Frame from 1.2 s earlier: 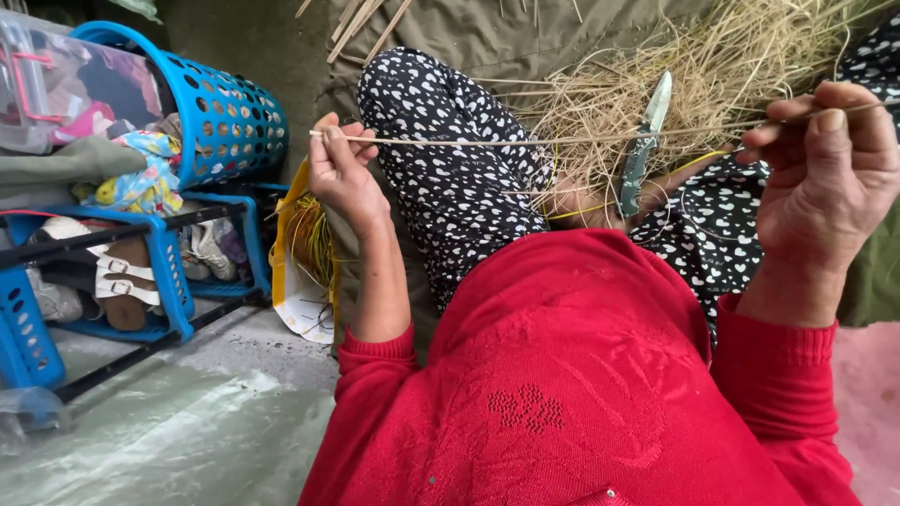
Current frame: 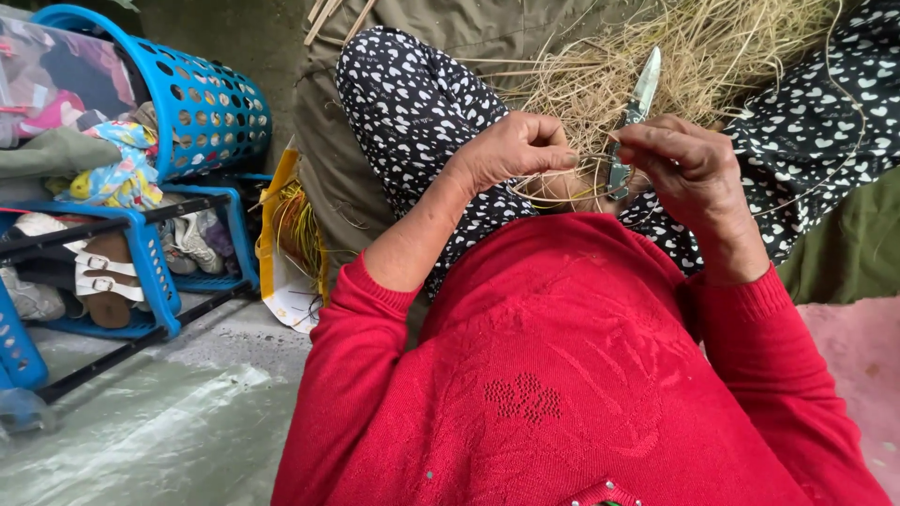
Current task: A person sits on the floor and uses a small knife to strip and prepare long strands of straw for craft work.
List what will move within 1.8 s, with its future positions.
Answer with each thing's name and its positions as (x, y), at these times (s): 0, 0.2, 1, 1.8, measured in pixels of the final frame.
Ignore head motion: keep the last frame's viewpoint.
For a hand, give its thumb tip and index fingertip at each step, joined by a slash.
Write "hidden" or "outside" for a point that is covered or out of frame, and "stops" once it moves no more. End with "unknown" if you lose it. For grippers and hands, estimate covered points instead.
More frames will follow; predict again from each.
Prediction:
long straw strand: (780, 205) (788, 203) (552, 65) (257, 102)
left hand: (575, 163)/(560, 162) (587, 164)/(569, 160) (494, 50)/(489, 32) outside
right hand: (620, 155)/(619, 139) (610, 162)/(603, 147) (698, 116)/(692, 118) (619, 122)/(642, 105)

